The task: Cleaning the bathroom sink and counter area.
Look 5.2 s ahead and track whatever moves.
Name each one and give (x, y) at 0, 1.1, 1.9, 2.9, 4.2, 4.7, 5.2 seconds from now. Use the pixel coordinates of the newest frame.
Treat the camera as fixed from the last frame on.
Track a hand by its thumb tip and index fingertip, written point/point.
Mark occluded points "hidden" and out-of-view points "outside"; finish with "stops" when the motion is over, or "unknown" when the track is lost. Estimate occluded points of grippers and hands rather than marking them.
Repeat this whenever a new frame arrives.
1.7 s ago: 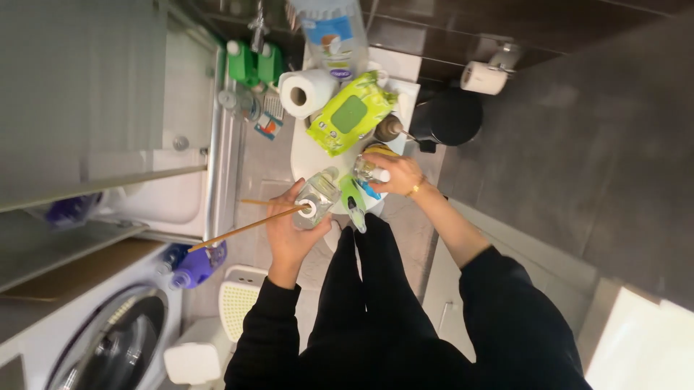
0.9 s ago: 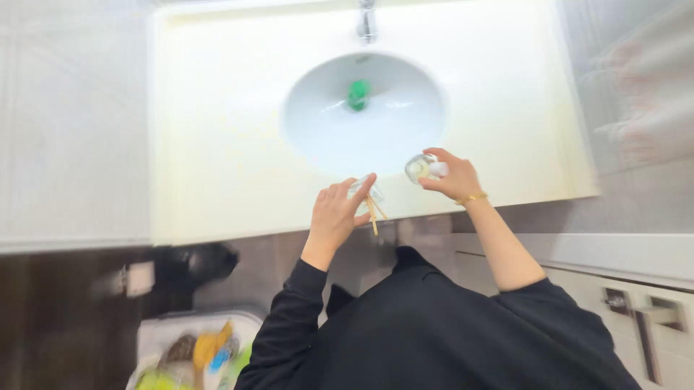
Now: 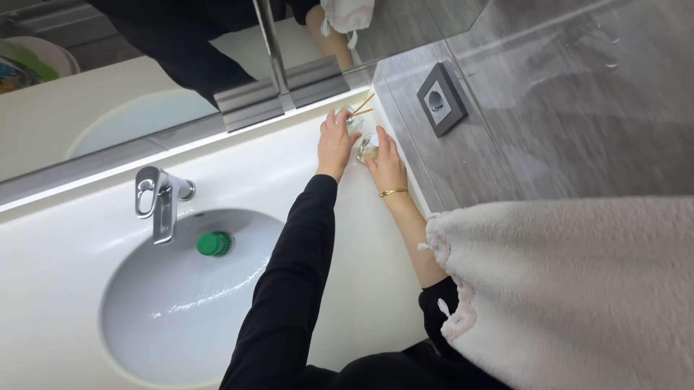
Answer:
round glass perfume bottle: (368, 151) (375, 132) stops
small cream-colored bottle: outside outside outside outside outside (295, 262) (321, 132)
white pump bottle: hidden hidden hidden outside outside (354, 372) (347, 161)
left hand: (359, 136)/(348, 111) outside outside outside outside (305, 265)/(294, 240) (326, 142)/(320, 121)
right hand: (366, 160)/(379, 126) outside outside outside outside (367, 365)/(382, 333) (340, 155)/(353, 144)

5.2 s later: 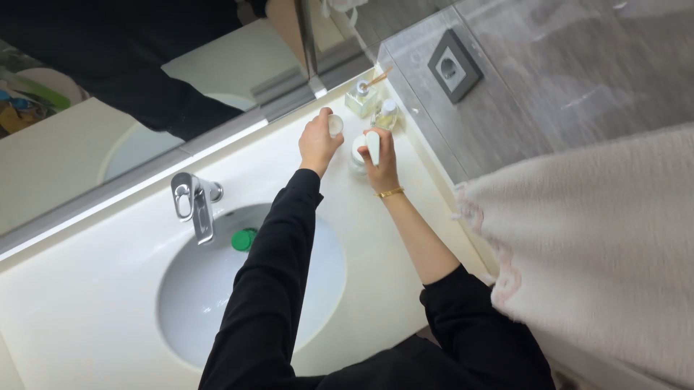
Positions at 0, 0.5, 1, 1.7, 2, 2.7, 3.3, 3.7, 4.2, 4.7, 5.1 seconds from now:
white pump bottle: (364, 151) (352, 121) stops
brown ribbed soap dispenser: outside outside outside outside outside outside outside outside outside (132, 333) (147, 219)
left hand: (340, 134)/(331, 114) (337, 129)/(325, 111) (326, 326)/(299, 310) outside outside outside outside outside outside outside outside
right hand: (357, 146)/(368, 133) (344, 115)/(359, 93) (319, 253)/(315, 238) outside outside outside outside outside outside (81, 362)/(90, 339) (105, 221)/(119, 206)

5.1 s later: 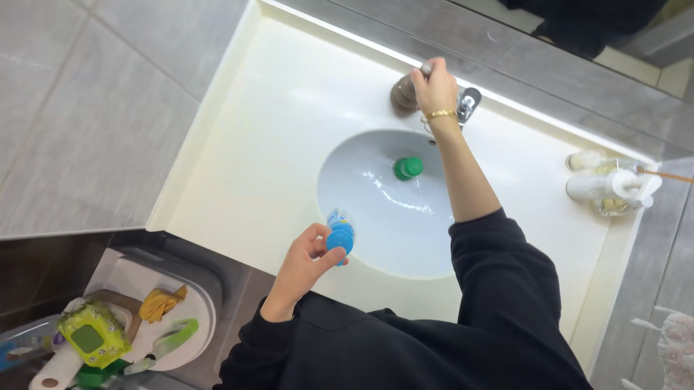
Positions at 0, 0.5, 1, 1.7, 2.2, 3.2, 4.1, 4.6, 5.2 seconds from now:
blue pump soap bottle: (339, 233) (410, 203) (497, 160) (511, 113) stops
green wet wipes pack: (93, 335) (93, 335) (93, 335) (93, 335) (93, 335) (93, 335) (92, 331) (77, 298) (88, 306)
woven basket of toiletries: (121, 311) (121, 311) (121, 311) (121, 311) (121, 311) (121, 311) (121, 311) (117, 312) (108, 333)
white paper towel roll: (56, 372) (56, 372) (56, 372) (56, 372) (56, 372) (56, 372) (56, 372) (80, 349) (62, 380)
large clear Duru soap bottle: (26, 346) (26, 346) (26, 346) (26, 346) (26, 346) (26, 346) (26, 346) (45, 326) (25, 353)
left hand: (343, 251)/(334, 243) (416, 212)/(405, 204) (467, 217)/(462, 208) (318, 278)/(321, 272) (233, 368)/(238, 356) outside (122, 353)/(139, 351) (149, 317)/(157, 312) (138, 348)/(138, 346)
right hand: (414, 69)/(426, 69) (445, 185)/(438, 141) (484, 173)/(497, 146) (501, 152)/(517, 143) (248, 326)/(235, 320) (138, 314)/(132, 303) (105, 308)/(105, 304) (100, 284)/(111, 279) (107, 293)/(119, 287)

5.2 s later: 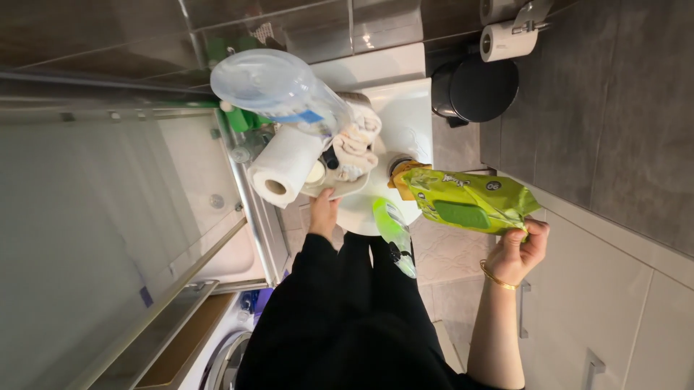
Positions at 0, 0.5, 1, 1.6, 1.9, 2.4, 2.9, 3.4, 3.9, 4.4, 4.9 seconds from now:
green wet wipes pack: (468, 202) (591, 363) outside outside outside outside outside outside outside outside outside
woven basket of toiletries: (339, 157) (378, 289) outside outside outside outside stops
white paper towel roll: (285, 168) (325, 263) outside outside outside hidden hidden hidden hidden hidden hidden
large clear Duru soap bottle: (282, 97) (440, 196) outside outside outside outside outside outside outside outside outside
left hand: (330, 188)/(322, 177) (312, 274)/(313, 253) outside/(503, 357) outside outside outside outside outside outside outside outside
right hand: (518, 229)/(517, 226) outside outside outside outside outside outside outside outside outside outside

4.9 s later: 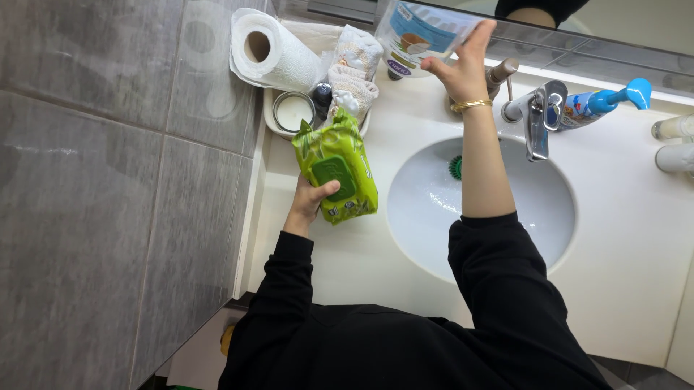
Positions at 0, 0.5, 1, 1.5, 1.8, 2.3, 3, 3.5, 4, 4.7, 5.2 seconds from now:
green wet wipes pack: (335, 168) (329, 162) (323, 183) (311, 233) (312, 237) (315, 240) (317, 240) (316, 240) (315, 242) (296, 221) (271, 197)
white paper towel roll: (274, 53) (274, 53) (274, 53) (274, 53) (274, 53) (274, 53) (274, 53) (274, 53) (274, 53) (274, 53) (297, 55)
large clear Duru soap bottle: (425, 38) (424, 36) (433, 33) (441, 37) (426, 40) (429, 45) (432, 48) (425, 47) stops
left hand: (336, 185)/(332, 157) (329, 177)/(326, 150) (324, 201)/(319, 167) (315, 256)/(287, 200) (318, 260)/(286, 205) (320, 263)/(290, 206) (324, 265)/(295, 208) (323, 265)/(295, 209) (321, 267)/(295, 211) (315, 245)/(290, 213) (293, 219)/(261, 201)
right hand: (413, 71)/(449, 20) (423, 58)/(479, 14) (422, 70)/(490, 19) (431, 76)/(512, 28) (416, 55)/(472, 10) (426, 61)/(460, 40) (439, 72)/(495, 19) (430, 55)/(476, 5) (434, 61)/(484, 11) (314, 78)/(327, 28) (305, 43)/(327, 14)

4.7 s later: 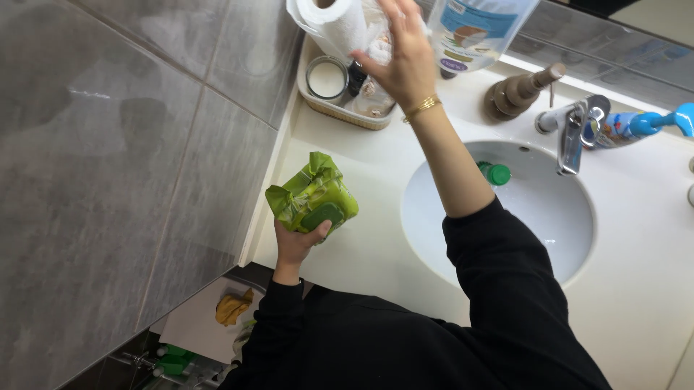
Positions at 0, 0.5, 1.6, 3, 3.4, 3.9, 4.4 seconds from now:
yellow cloth: (232, 307) (232, 307) (232, 307) (215, 320) (218, 305) outside (349, 350)
green wet wipes pack: (312, 197) (291, 169) (296, 153) stops
white paper towel roll: (331, 22) (350, 26) (350, 32) stops
round jar with printed lid: hidden hidden hidden (215, 315) (215, 308) outside outside
left hand: (329, 223)/(308, 188) (312, 194)/(283, 171) (322, 264)/(303, 241) outside outside outside/(155, 378) outside/(299, 340)
right hand: (356, 53)/(380, 1) (351, 18)/outside (325, 180)/(329, 150) (233, 328)/(212, 309) (230, 316)/(215, 291) outside/(159, 368) (350, 332)/(360, 315)

